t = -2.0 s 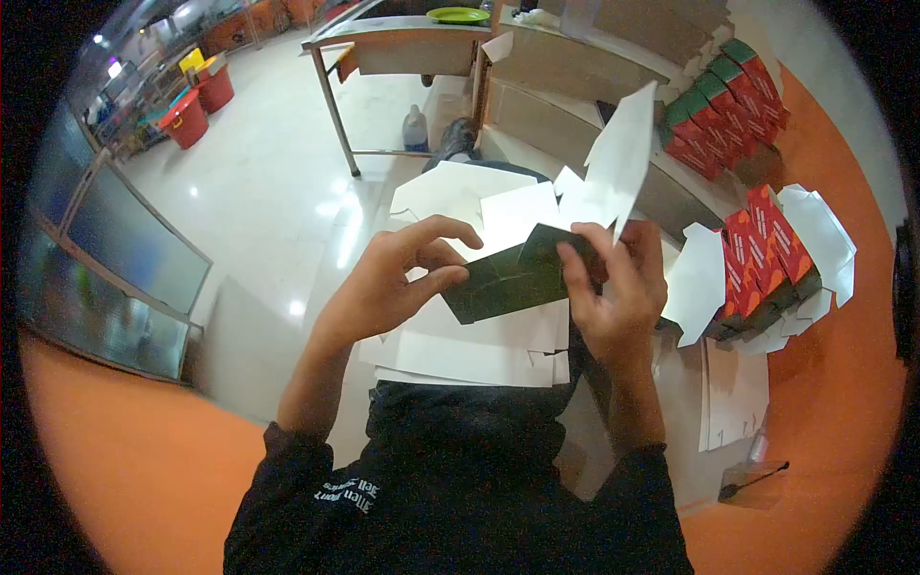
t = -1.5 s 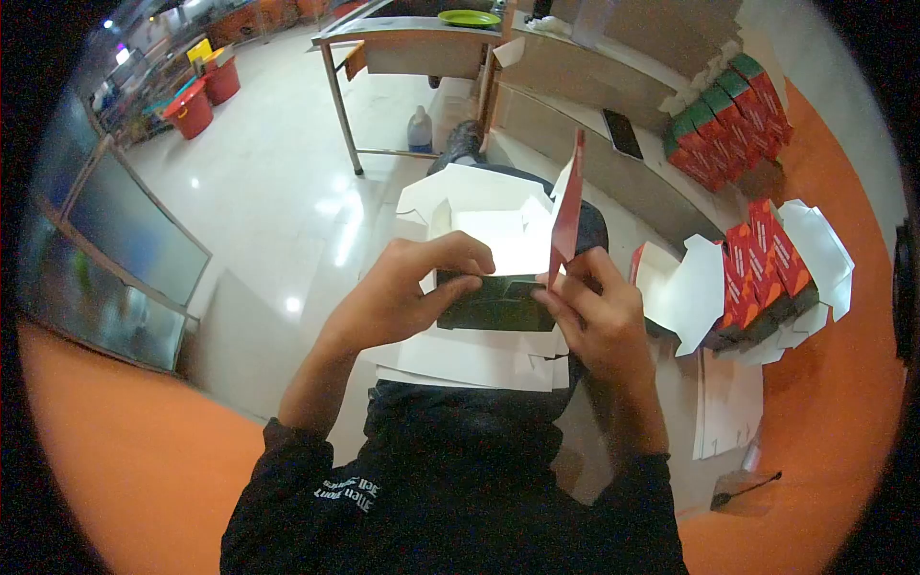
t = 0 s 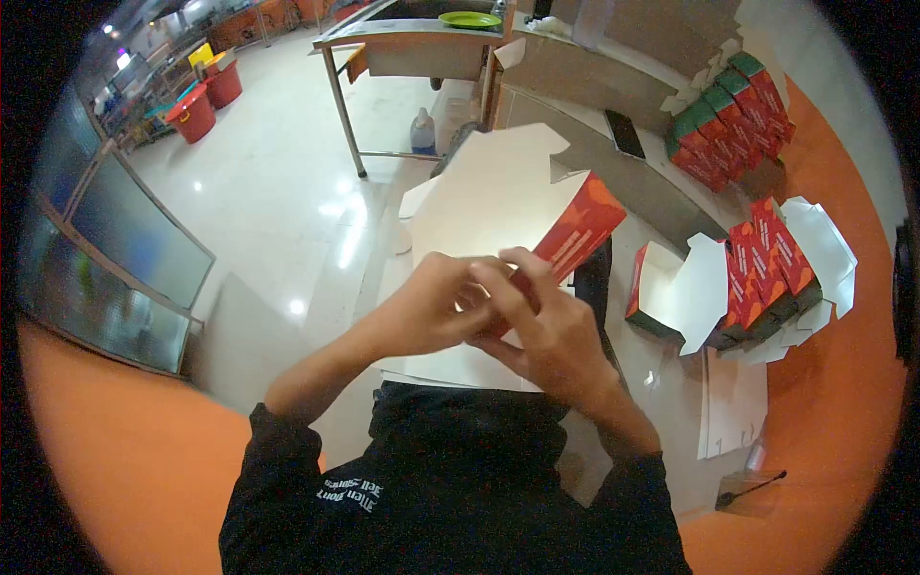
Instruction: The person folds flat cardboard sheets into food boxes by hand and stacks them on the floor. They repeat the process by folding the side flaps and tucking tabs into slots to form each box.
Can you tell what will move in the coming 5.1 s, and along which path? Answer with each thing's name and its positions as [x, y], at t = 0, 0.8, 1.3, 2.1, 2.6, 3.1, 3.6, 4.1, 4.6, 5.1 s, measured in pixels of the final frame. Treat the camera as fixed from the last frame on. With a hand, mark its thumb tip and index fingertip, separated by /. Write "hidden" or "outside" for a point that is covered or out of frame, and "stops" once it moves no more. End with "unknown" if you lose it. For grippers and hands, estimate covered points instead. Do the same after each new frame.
red and green cardboard food box: [510, 223] [484, 255] [478, 248] [503, 235] [493, 236] [487, 234] [496, 235] [495, 234] [505, 232] [532, 231]
left hand: [506, 312]/[516, 281] [472, 301]/[482, 290] [480, 303]/[494, 294] [478, 224]/[482, 202] [472, 208]/[465, 198] [494, 263]/[493, 240] [486, 264]/[488, 237] [485, 263]/[484, 252] [484, 247]/[483, 248] [514, 254]/[511, 236]
right hand: [480, 343]/[483, 264] [539, 293]/[541, 262] [547, 293]/[547, 269] [478, 316]/[499, 276] [496, 307]/[525, 253] [511, 290]/[536, 253] [506, 294]/[534, 261] [505, 292]/[522, 269] [501, 293]/[525, 271] [521, 272]/[569, 227]

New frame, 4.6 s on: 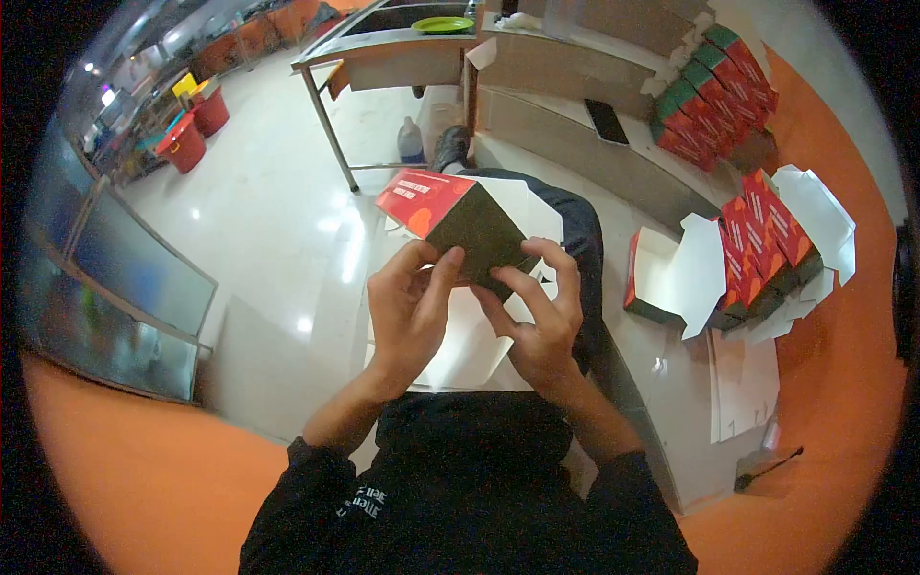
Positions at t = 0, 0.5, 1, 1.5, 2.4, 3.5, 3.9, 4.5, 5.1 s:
red and green cardboard food box: [463, 237] [489, 233] [547, 321] [540, 225] [688, 260] [676, 262] stops
red and green cardboard food box: [467, 367] [467, 367] [467, 367] [467, 367] [467, 367] [463, 291] [479, 263] [470, 284] [489, 248]
left hand: [455, 252]/[456, 253] [486, 257]/[482, 239] [469, 290]/[476, 236] [451, 242]/[462, 242] [401, 274]/[411, 265] [378, 315]/[372, 294] [378, 298]/[378, 288] [413, 324]/[405, 312] [467, 298]/[461, 277]
right hand: [480, 295]/[500, 272] [497, 274]/[538, 223] [570, 264]/[566, 214] [527, 366]/[543, 333] [665, 290]/[678, 276] [573, 322]/[580, 318] [606, 319]/[606, 307] [530, 331]/[525, 314] [524, 307]/[530, 280]

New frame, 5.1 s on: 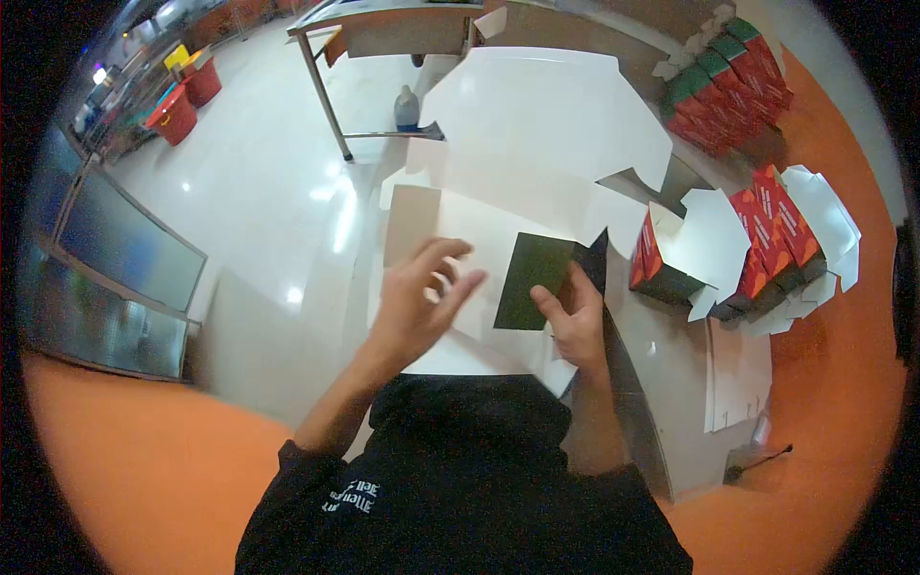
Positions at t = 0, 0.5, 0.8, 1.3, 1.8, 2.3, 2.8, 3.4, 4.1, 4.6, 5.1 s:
red and green cardboard food box: [510, 223] [527, 166] [521, 163] [575, 148] [642, 232] [590, 245] [568, 256] [544, 190] [522, 215] [547, 250] [558, 258]
left hand: [475, 276]/[468, 253] [512, 208]/[506, 178] [526, 230]/[532, 196] [531, 258]/[545, 233] [505, 237]/[543, 215] [507, 227]/[505, 199] [528, 231]/[528, 224] [475, 266]/[490, 222] [501, 289]/[510, 273] [478, 286]/[491, 282] [483, 257]/[496, 251]
right hand: [533, 287]/[540, 259] [534, 333]/[566, 286] [556, 293]/[575, 260] [562, 284]/[573, 258] [644, 227]/[663, 199] [584, 250]/[610, 219] [535, 293]/[561, 225] [590, 235]/[671, 161] [606, 217]/[601, 196] [560, 264]/[575, 232] [543, 276]/[553, 236]

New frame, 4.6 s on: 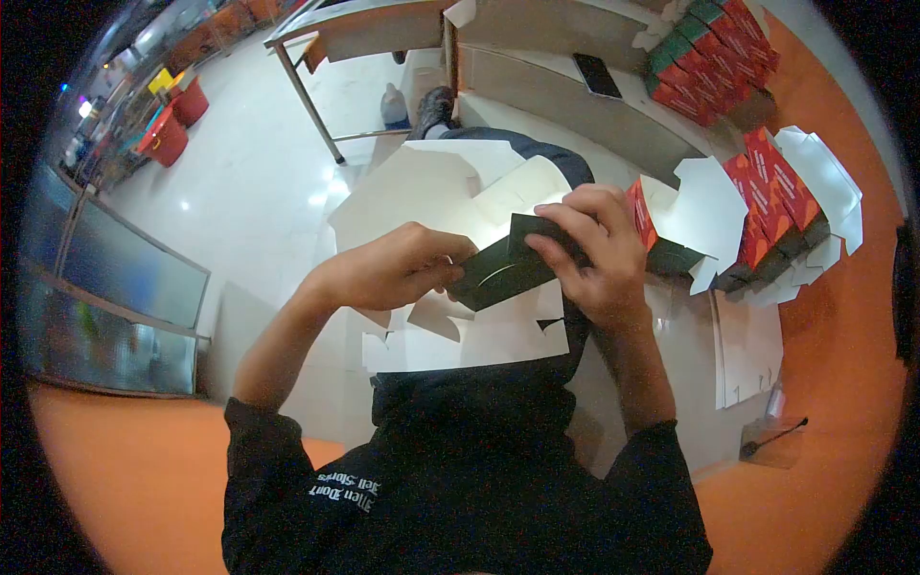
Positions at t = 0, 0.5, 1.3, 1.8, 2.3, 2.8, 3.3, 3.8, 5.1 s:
red and green cardboard food box: [474, 230] [485, 234] [481, 220] [497, 190] [518, 212] [509, 191] [513, 175] [557, 229] [691, 205]
left hand: [455, 275]/[469, 270] [454, 245]/[469, 238] [508, 247]/[523, 217] [490, 226]/[497, 176] [528, 280]/[535, 237] [427, 150]/[446, 128] [499, 204]/[520, 184] [486, 252]/[476, 236] [344, 227]/[362, 223]
right hand: [535, 245]/[545, 211] [515, 259]/[518, 217] [513, 243]/[538, 192] [513, 287]/[523, 244] [525, 262]/[575, 182] [582, 255]/[637, 167] [605, 224]/[612, 217] [634, 191]/[647, 180] [661, 233]/[679, 235]

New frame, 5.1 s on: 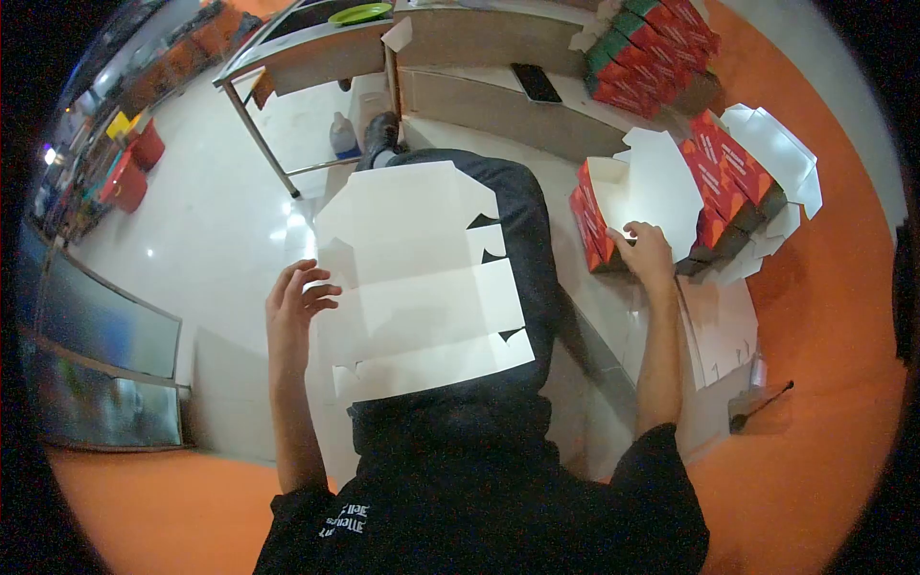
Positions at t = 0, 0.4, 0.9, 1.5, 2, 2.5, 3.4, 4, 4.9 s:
red and green cardboard food box: [420, 280] [413, 280] [424, 268] [421, 238] [394, 266] [438, 237] [368, 200] [331, 201] [456, 236]
left hand: [298, 268]/[316, 261] [328, 330]/[325, 322] [332, 330]/[330, 331] [313, 327]/[321, 320] [341, 335]/[348, 322] [337, 303]/[322, 284] [383, 229]/[396, 210] [433, 278]/[429, 248] [418, 287]/[404, 258]
right hand: [612, 231]/[631, 229] [496, 303]/[510, 289] [530, 288]/[539, 270] [534, 291]/[535, 275] [489, 318]/[482, 297] [463, 307]/[462, 292] [470, 304]/[461, 281] [479, 290]/[479, 265] [478, 270]/[489, 234]

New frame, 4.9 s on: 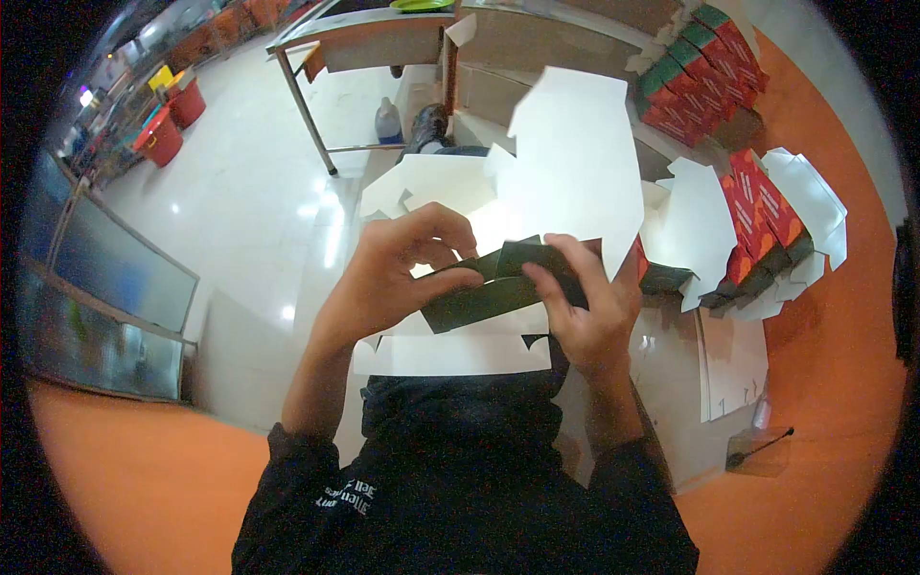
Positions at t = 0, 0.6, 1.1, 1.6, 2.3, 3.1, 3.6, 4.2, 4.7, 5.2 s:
red and green cardboard food box: [525, 230] [520, 228] [451, 262] [462, 262] [485, 217] [462, 233] [480, 253] [481, 243] [480, 244] [485, 236]
left hand: [473, 275]/[465, 244] [448, 342]/[458, 256] [515, 317]/[521, 283] [478, 298]/[487, 285] [457, 201]/[463, 196] [489, 265]/[487, 243] [464, 229]/[484, 216] [471, 240]/[492, 234] [478, 236]/[481, 223] [491, 245]/[492, 214]
right hand: [532, 268]/[551, 235] [566, 286]/[595, 194] [500, 328]/[498, 247] [535, 284]/[528, 249] [517, 296]/[532, 264] [509, 287]/[524, 240] [497, 295]/[519, 255] [502, 289]/[525, 266] [506, 291]/[520, 273] [504, 292]/[518, 284]

